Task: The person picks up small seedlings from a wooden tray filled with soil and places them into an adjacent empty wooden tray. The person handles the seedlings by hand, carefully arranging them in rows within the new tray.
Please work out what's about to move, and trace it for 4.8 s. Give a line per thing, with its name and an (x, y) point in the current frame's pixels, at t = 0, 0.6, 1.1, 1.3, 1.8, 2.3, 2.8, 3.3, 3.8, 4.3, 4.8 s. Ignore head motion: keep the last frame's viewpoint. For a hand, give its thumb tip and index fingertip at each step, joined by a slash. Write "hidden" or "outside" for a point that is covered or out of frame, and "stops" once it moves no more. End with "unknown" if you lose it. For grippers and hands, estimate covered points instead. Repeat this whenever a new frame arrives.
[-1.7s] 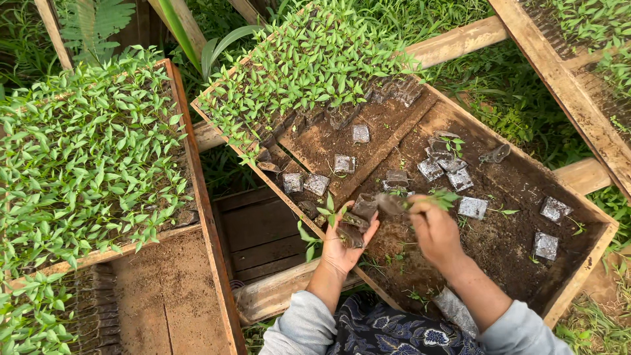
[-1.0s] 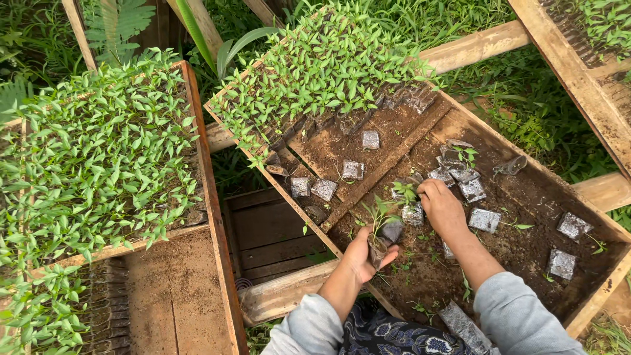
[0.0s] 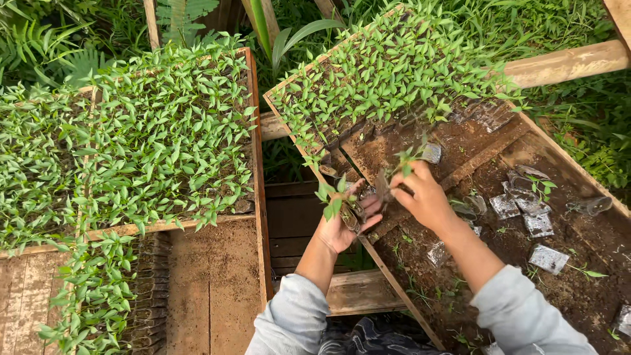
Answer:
bunch of seedlings in soil plugs: (348, 210) (373, 249) (360, 293) (362, 298) (362, 292) (327, 277) (323, 255) (321, 239) (320, 238) (317, 242) (323, 243)
dark soil plug: hidden hidden hidden hidden hidden (381, 133) (369, 184) (340, 220) (349, 199) (354, 204) (359, 210)
left hand: (346, 191)/(362, 185) (368, 234)/(375, 232) (350, 274)/(370, 269) (350, 268)/(368, 263) (359, 280)/(375, 276) (317, 259)/(342, 252) (311, 239)/(335, 233) (309, 227)/(327, 217) (308, 226)/(325, 215) (304, 227)/(324, 217) (308, 228)/(331, 218)
right hand: (393, 192)/(396, 188) (398, 246)/(394, 239) (365, 265)/(350, 248) (354, 295)/(351, 283) (353, 256)/(350, 252) (386, 141)/(386, 129) (380, 183)/(375, 181) (351, 212)/(345, 210) (361, 198)/(355, 196) (360, 204)/(358, 206) (392, 148)/(396, 137)

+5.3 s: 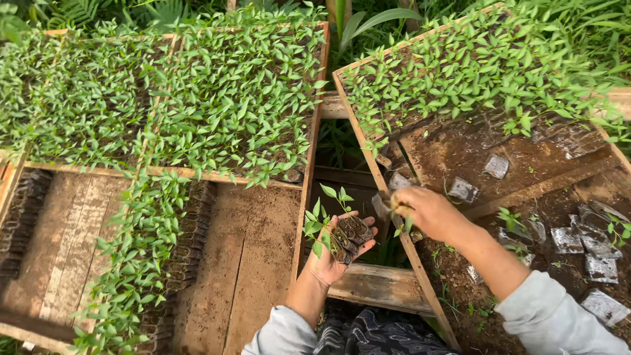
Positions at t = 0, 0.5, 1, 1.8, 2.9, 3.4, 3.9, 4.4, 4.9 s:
bunch of seedlings in soil plugs: (345, 236) (246, 294) (163, 328) (172, 320) hidden hidden hidden hidden hidden
bunch of seedlings in soil plugs: hidden hidden hidden hidden hidden (455, 178) (417, 244) (356, 211) (389, 197)
left hand: (338, 217)/(357, 212) (238, 286)/(256, 277) (141, 343)/(174, 328) (140, 336)/(168, 320) (215, 305)/(207, 297) (406, 219)/(404, 195) (411, 250)/(418, 228) (343, 200)/(360, 201) (392, 183)/(404, 179)
right hand: (397, 210)/(395, 206) (252, 337)/(249, 276) (175, 328)/(171, 296) (182, 325)/(197, 286) (491, 139)/(501, 133) (471, 185)/(472, 180) (437, 235)/(428, 221) (445, 190)/(436, 183) (450, 161)/(448, 154)

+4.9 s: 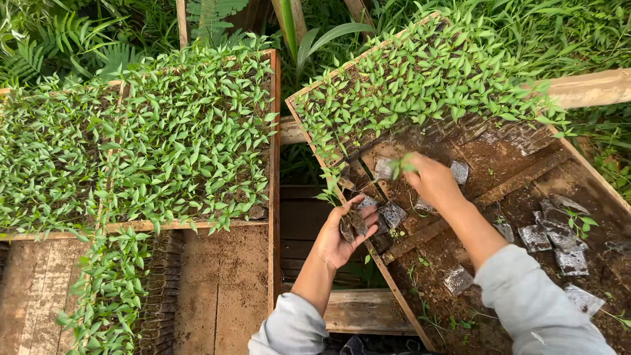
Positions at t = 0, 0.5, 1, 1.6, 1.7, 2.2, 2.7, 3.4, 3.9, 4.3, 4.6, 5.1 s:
bunch of seedlings in soil plugs: (351, 219) (357, 206) (365, 213) (362, 220) (362, 221) (342, 251) (260, 334) outside outside outside outside hidden
left hand: (350, 206)/(363, 199) (347, 191)/(370, 187) (352, 195)/(375, 196) (348, 204)/(369, 198) (347, 205)/(368, 200) (325, 243)/(344, 234) (226, 354)/(242, 336) outside outside outside outside outside
right hand: (405, 174)/(402, 168) (398, 140)/(398, 131) (399, 210)/(395, 208) (436, 148)/(441, 136) (443, 143)/(447, 135) (386, 249)/(380, 243) outside/(244, 340) outside outside outside outside outside/(166, 325)

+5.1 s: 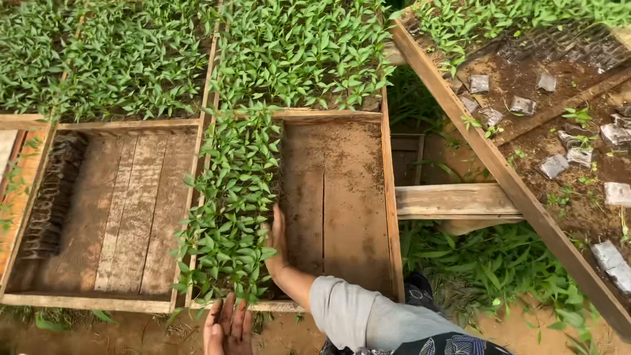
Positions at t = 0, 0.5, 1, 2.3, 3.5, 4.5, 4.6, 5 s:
bunch of seedlings in soil plugs: hidden hidden hidden (500, 98) (486, 119) (280, 139) (283, 141) (283, 136)
left hand: (214, 321)/(217, 302) (338, 215)/(341, 203) (496, 108)/(497, 107) (488, 86)/(503, 96) (469, 107)/(482, 106) (280, 200)/(284, 188) (281, 210)/(287, 196) (282, 212)/(288, 198)
right hand: (269, 226)/(277, 204) (422, 131)/(416, 117) (545, 55)/(556, 41) (539, 61)/(545, 48) (519, 88)/(510, 85) (289, 159)/(290, 123) (289, 161)/(294, 125) (287, 155)/(299, 121)

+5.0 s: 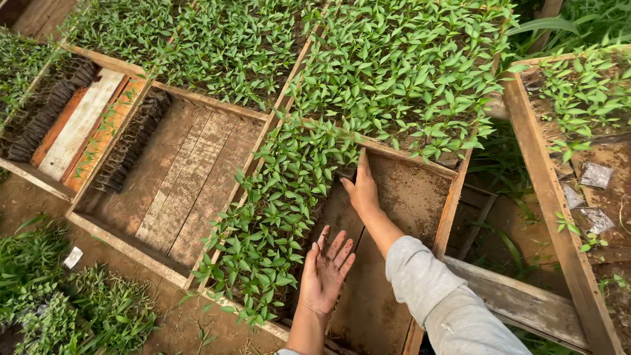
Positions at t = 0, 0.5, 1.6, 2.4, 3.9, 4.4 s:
bunch of seedlings in soil plugs: hidden hidden outside outside (604, 205) (603, 206)
left hand: (315, 242)/(327, 227) (360, 222)/(366, 207) outside (629, 214)/(620, 202) (607, 189)/(612, 195) (584, 192)/(591, 198)
right hand: (341, 178)/(366, 148) (370, 187)/(379, 151) outside outside outside outside

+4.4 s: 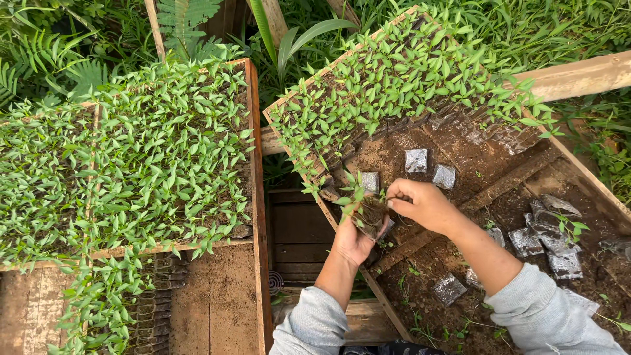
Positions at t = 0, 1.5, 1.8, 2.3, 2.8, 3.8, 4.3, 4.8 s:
bunch of seedlings in soil plugs: (368, 213) (352, 212) (348, 216) (351, 218) (324, 229) (161, 308) (157, 305) hidden
left hand: (360, 200)/(372, 199) (334, 198)/(357, 190) (330, 200)/(357, 191) (335, 204)/(354, 195) (308, 215)/(330, 206) outside outside (229, 331)/(249, 306)
right hand: (390, 202)/(387, 201) (389, 182)/(384, 177) (378, 142)/(380, 135) (377, 199)/(372, 196) (347, 204)/(337, 181) (166, 332)/(167, 290) (163, 328)/(171, 288) (343, 185)/(340, 176)

